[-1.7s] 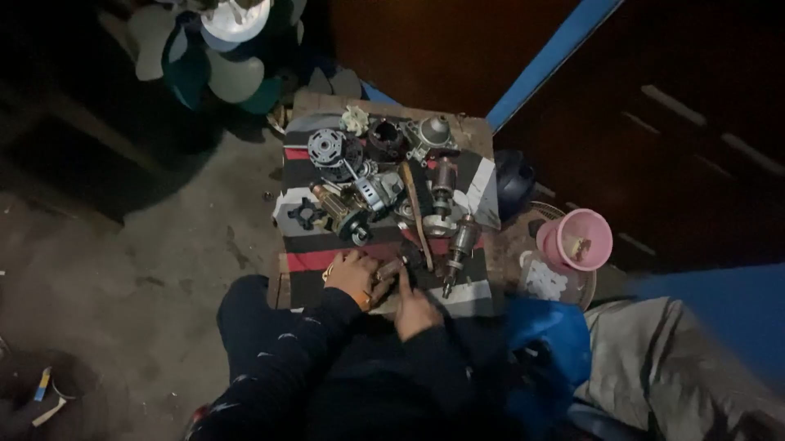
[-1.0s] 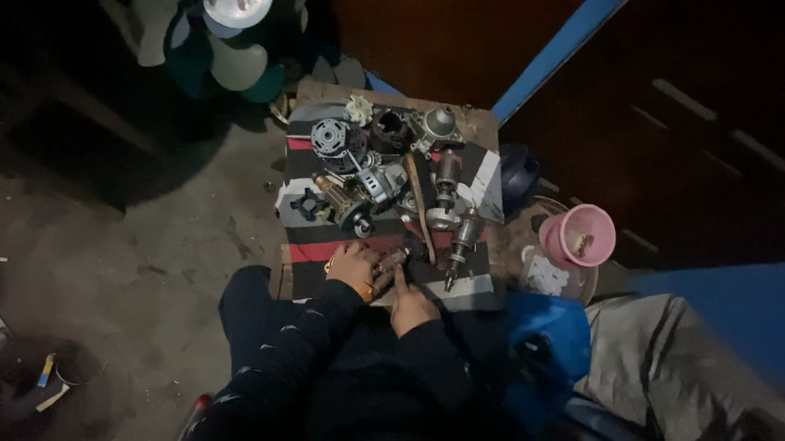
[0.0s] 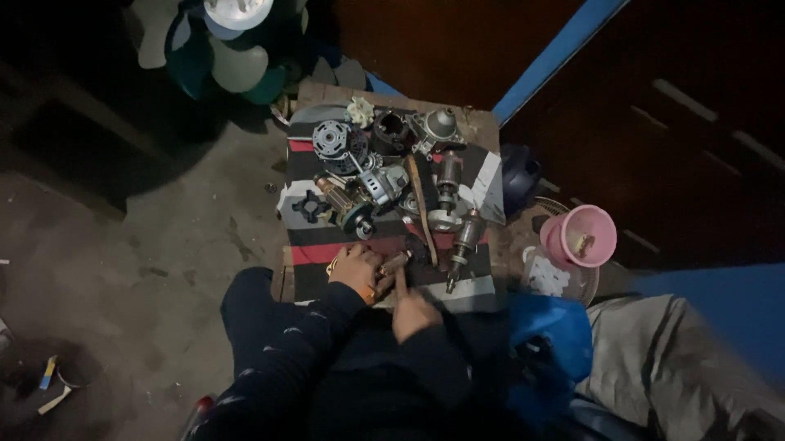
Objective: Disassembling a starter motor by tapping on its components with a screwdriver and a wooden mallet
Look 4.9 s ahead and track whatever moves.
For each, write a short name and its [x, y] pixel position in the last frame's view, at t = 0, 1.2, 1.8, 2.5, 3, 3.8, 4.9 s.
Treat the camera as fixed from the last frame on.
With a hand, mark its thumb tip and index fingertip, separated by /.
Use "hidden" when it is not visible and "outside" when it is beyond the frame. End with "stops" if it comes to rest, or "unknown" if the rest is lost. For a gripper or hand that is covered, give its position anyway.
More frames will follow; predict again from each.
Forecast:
flat metal hand file: [401, 279] [406, 262] [407, 263] [407, 276] [401, 280] [399, 286] [402, 287]

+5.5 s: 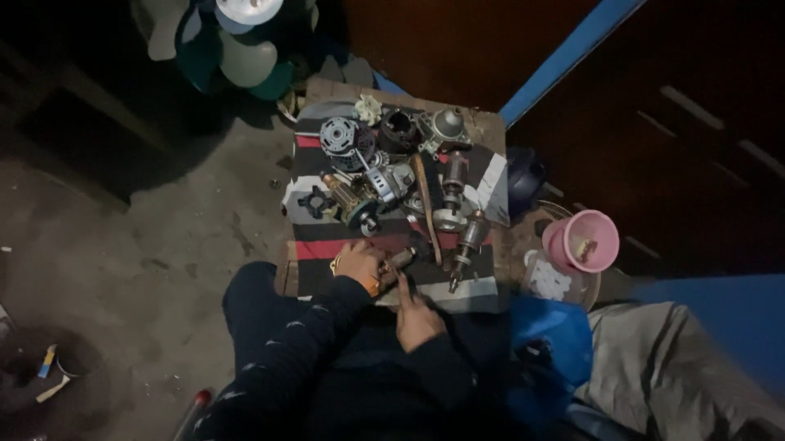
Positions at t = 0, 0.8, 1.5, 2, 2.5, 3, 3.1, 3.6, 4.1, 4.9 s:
left hand: [389, 279]/[379, 266] [390, 282]/[379, 266] [381, 272]/[374, 268] [389, 273]/[380, 250] [389, 270]/[379, 257] stops
right hand: [404, 310]/[402, 275] [405, 308]/[404, 274] [405, 298]/[406, 265] [412, 294]/[410, 271] [406, 295]/[410, 297] [406, 290]/[409, 286] [403, 302]/[408, 294] [407, 288]/[411, 287] [401, 295]/[406, 291] [401, 286]/[406, 286]

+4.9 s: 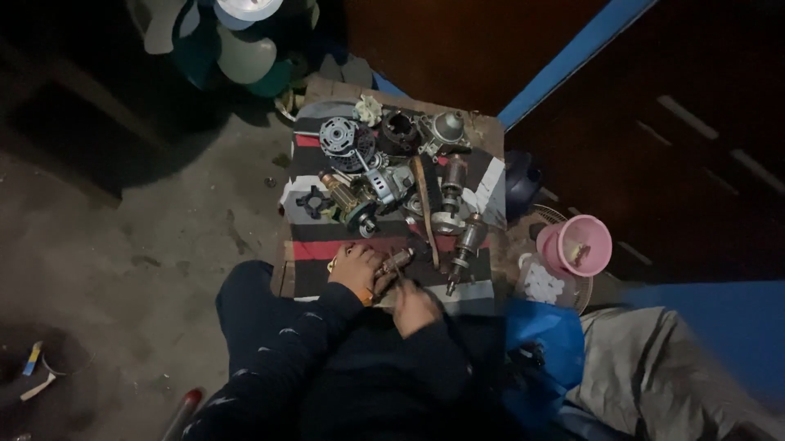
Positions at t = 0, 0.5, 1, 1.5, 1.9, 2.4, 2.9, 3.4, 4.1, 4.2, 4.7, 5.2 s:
flat metal hand file: [400, 276] [402, 279] [403, 285] [407, 258] [404, 283] [399, 280] [400, 283] [398, 278] [400, 275] [397, 282] [408, 259] [412, 272]
right hand: [400, 291]/[405, 291] [400, 288]/[405, 289] [403, 299]/[406, 302] [407, 283]/[411, 286] [401, 297]/[404, 299] [399, 298]/[405, 299] [403, 312]/[409, 309] [397, 300]/[405, 304] [400, 292]/[405, 292] [400, 307]/[404, 304] [406, 281]/[411, 287] [414, 289]/[419, 295]

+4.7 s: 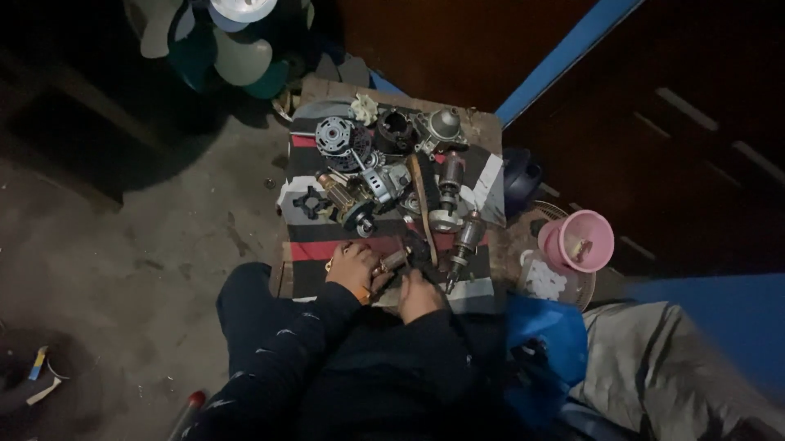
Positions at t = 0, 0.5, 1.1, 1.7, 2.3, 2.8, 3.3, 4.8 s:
flat metal hand file: [407, 257] [412, 270] [411, 269] [404, 253] [408, 268] [407, 264] [402, 272] [392, 273]
right hand: [406, 279]/[411, 284] [414, 287]/[419, 292] [409, 284]/[414, 292] [407, 271]/[410, 278] [412, 282]/[414, 291] [407, 276]/[412, 285] [406, 284]/[411, 294] [391, 285]/[394, 293]

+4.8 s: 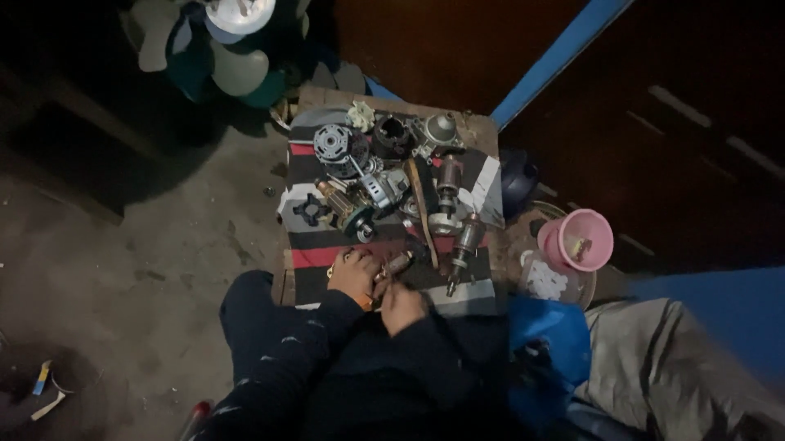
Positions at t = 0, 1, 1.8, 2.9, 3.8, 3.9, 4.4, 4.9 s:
flat metal hand file: [391, 278] [412, 281] [413, 287] [400, 285] [401, 274] [394, 274] stops
right hand: [391, 289]/[394, 298] [412, 295]/[414, 289] [421, 311]/[414, 295] [413, 312]/[407, 299] [405, 290]/[402, 277] [399, 298]/[397, 286] stops

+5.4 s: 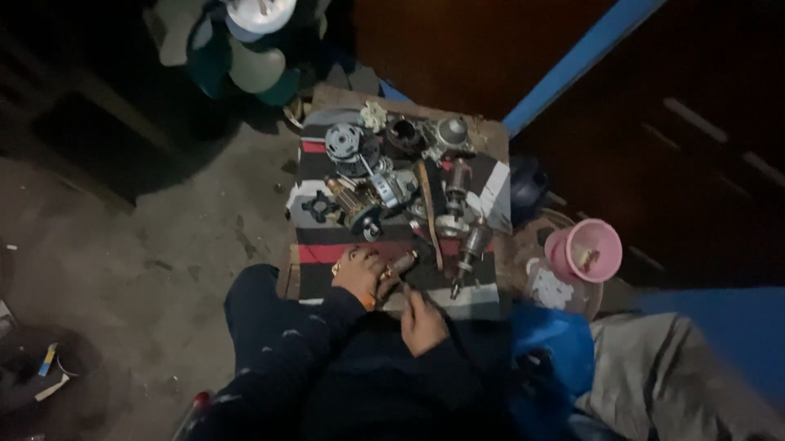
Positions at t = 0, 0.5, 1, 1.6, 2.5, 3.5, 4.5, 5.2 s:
flat metal hand file: [400, 282] [393, 270] [403, 281] [396, 271] [397, 285] [409, 263] [413, 285] [413, 284]
right hand: [409, 308]/[406, 293] [401, 293]/[400, 285] [411, 307]/[408, 292] [404, 292]/[399, 280] [405, 308]/[402, 298] [412, 287]/[411, 280] [422, 312]/[418, 300] [423, 308]/[420, 303]

